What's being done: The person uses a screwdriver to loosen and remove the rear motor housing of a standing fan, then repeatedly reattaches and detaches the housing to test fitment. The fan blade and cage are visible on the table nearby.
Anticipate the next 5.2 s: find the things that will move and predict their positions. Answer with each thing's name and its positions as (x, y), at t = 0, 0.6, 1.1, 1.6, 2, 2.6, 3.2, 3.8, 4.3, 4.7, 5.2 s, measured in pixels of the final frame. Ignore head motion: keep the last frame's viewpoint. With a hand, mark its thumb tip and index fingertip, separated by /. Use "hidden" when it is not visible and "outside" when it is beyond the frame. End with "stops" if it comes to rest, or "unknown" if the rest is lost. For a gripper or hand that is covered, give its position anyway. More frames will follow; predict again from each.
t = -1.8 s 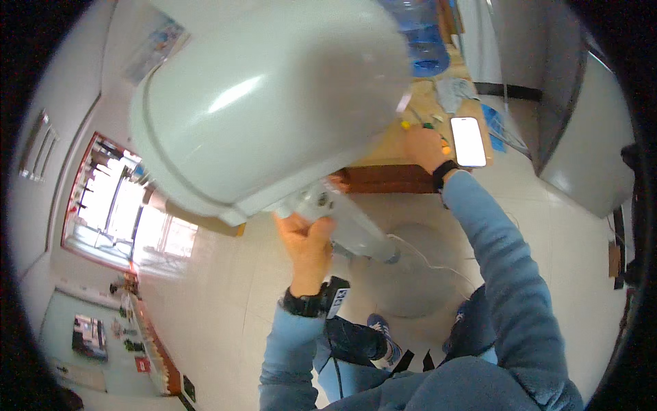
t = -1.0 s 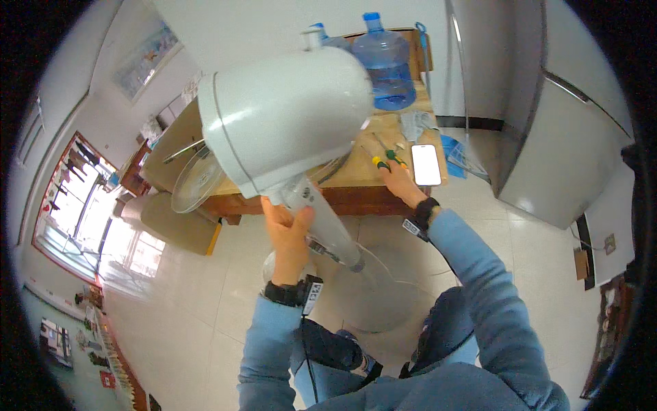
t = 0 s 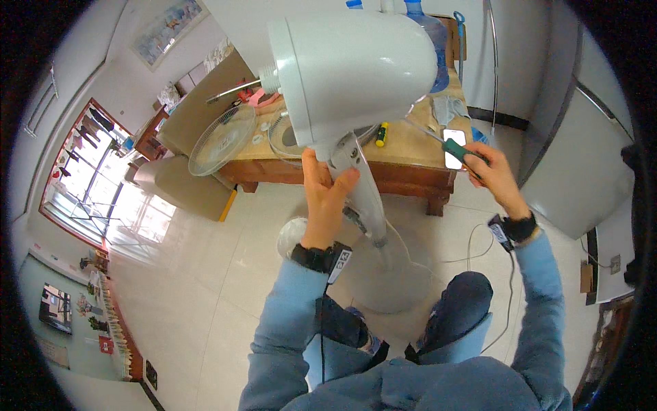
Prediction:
white standing fan: (344, 98) (340, 91) (343, 89) (345, 88) (353, 87) (362, 82) (367, 81) (371, 85) (365, 85) (362, 89) (356, 87)
long green screwdriver with orange end: (454, 150) (533, 250) (497, 242) (480, 238) (419, 252) (431, 209) (427, 200) (443, 185) (436, 253) (464, 230) (463, 207)
left hand: (355, 172)/(330, 142) (351, 164)/(324, 137) (351, 165)/(321, 138) (352, 164)/(325, 138) (354, 162)/(329, 135) (364, 161)/(341, 134) (366, 162)/(344, 135) (358, 159)/(348, 138) (354, 160)/(342, 137) (350, 160)/(341, 138) (348, 160)/(339, 138)
right hand: (465, 157)/(460, 153) (476, 193)/(466, 187) (477, 195)/(468, 186) (489, 197)/(479, 168) (474, 218)/(468, 213) (494, 205)/(488, 185) (494, 194)/(486, 167) (497, 185)/(499, 152) (495, 182)/(480, 205) (491, 207)/(489, 164) (491, 180)/(495, 129)

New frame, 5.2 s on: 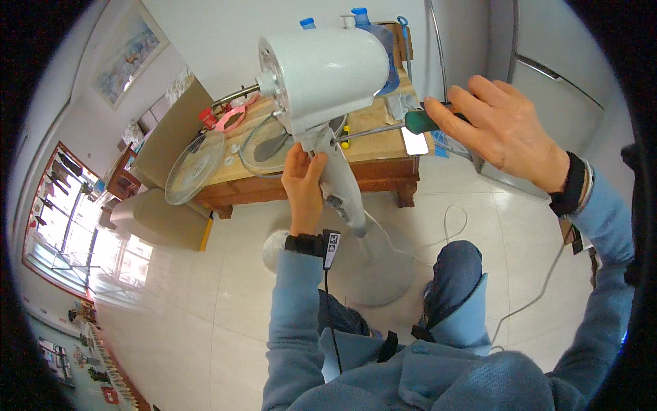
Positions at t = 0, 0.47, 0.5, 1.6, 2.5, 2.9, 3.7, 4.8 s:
white standing fan: (320, 92) (323, 94) (324, 94) (308, 98) (303, 97) (304, 97) (307, 97) (335, 83)
long green screwdriver with orange end: (416, 122) (426, 126) (422, 123) (432, 172) (423, 167) (423, 167) (423, 150) (441, 152)
left hand: (321, 155)/(310, 139) (323, 157)/(312, 142) (323, 157)/(312, 141) (314, 160)/(305, 143) (313, 162)/(302, 143) (314, 162)/(302, 141) (315, 162)/(305, 141) (336, 149)/(322, 133)
right hand: (443, 139)/(438, 99) (453, 137)/(444, 111) (452, 138)/(443, 110) (451, 191)/(448, 180) (444, 184)/(438, 173) (445, 184)/(438, 174) (444, 164)/(435, 144) (449, 139)/(448, 175)

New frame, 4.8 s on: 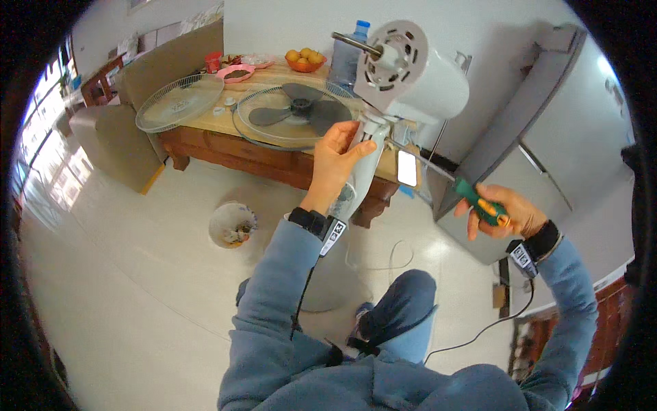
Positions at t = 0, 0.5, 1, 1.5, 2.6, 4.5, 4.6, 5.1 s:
white standing fan: (402, 90) (406, 87) (412, 80) (413, 74) (414, 77) (400, 92) (402, 93) (384, 103)
long green screwdriver with orange end: (464, 189) (466, 179) (464, 160) (467, 148) (482, 117) (422, 183) (419, 186) (378, 156)
left hand: (372, 145)/(362, 124) (378, 145)/(367, 124) (387, 145)/(375, 126) (394, 146)/(381, 126) (395, 149)/(378, 128) (378, 159)/(360, 134) (375, 160)/(357, 133) (368, 166)/(344, 136)
right hand: (477, 182)/(460, 209) (491, 168)/(477, 187) (492, 177)/(496, 153) (511, 159)/(506, 137) (514, 97)/(502, 104) (430, 182)/(424, 183) (420, 183)/(415, 184) (370, 155)/(376, 143)

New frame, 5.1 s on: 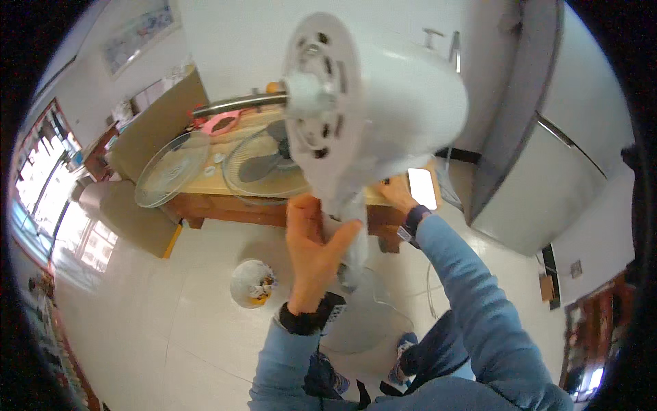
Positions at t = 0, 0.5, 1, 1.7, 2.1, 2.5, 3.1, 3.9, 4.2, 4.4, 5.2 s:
white standing fan: (359, 134) (380, 111) (378, 104) (369, 99) (384, 95) (366, 97) (361, 94) (346, 102) (355, 93) (364, 91) (377, 82)
long green screwdriver with orange end: (386, 182) (374, 167) stops
left hand: (357, 223)/(319, 191) (374, 215)/(342, 189) (384, 210)/(352, 183) (382, 209)/(348, 181) (381, 203)/(346, 172) (385, 198)/(343, 147) (395, 155)/(340, 139) (378, 155)/(343, 133) (376, 156)/(344, 136) (379, 156)/(349, 133) (388, 164)/(340, 121)
right hand: (377, 182)/(381, 166) (503, 77)/(480, 62) (393, 30)/(414, 42) (384, 38)/(402, 33) (416, 50)/(435, 38) (380, 50)/(424, 22) (380, 58)/(426, 24) (363, 35)/(417, 19) (379, 30)/(412, 12) (406, 38)/(427, 20) (417, 32)/(439, 23)

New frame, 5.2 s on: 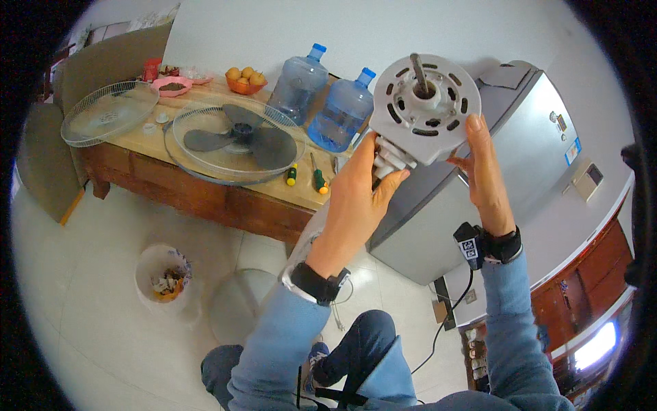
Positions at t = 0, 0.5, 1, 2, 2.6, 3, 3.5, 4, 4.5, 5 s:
white standing fan: (421, 121) (404, 117) (394, 130) (393, 94) (396, 93) (390, 90) (379, 87) (380, 92) (374, 83) (378, 82)
left hand: (406, 174)/(383, 133) (396, 173)/(368, 131) (380, 153)/(307, 80) (465, 105)/(395, 48) (456, 123)/(380, 59) (450, 118)/(371, 64) (509, 137)/outside (484, 129)/outside (451, 93)/outside (457, 86)/outside
right hand: (474, 117)/(459, 103) (449, 125)/(451, 103) (423, 161)/(386, 139) (360, 182)/(339, 171) (363, 187)/(340, 179) (350, 189)/(340, 164) (341, 195)/(332, 167) (326, 208)/(318, 163) (326, 207)/(315, 169) (326, 204)/(312, 175)

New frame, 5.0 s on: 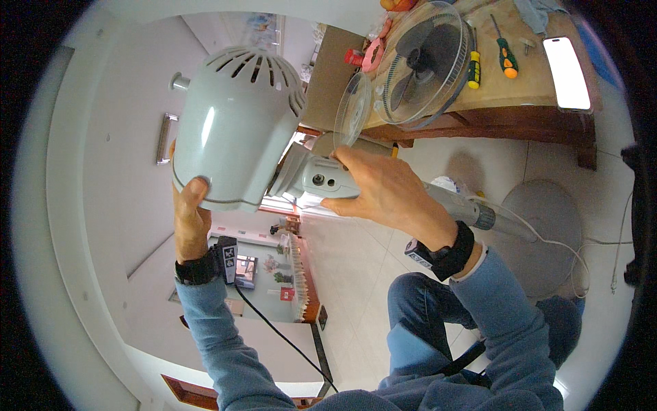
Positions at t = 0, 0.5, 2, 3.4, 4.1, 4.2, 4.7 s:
white standing fan: (246, 139) (256, 138) (239, 129) (218, 180) (225, 162) (223, 160) (197, 228)
left hand: (198, 181)/(188, 144) (205, 185)/(200, 141) (336, 181)/(325, 135) (288, 238)/(266, 199) (289, 220)/(275, 178) (287, 222)/(275, 179) (280, 291)/(277, 247)
right hand: (331, 202)/(344, 165) (335, 203)/(343, 161) (164, 193)/(156, 79) (142, 246)/(157, 182) (153, 204)/(161, 142) (143, 204)/(157, 138) (124, 321)/(93, 248)

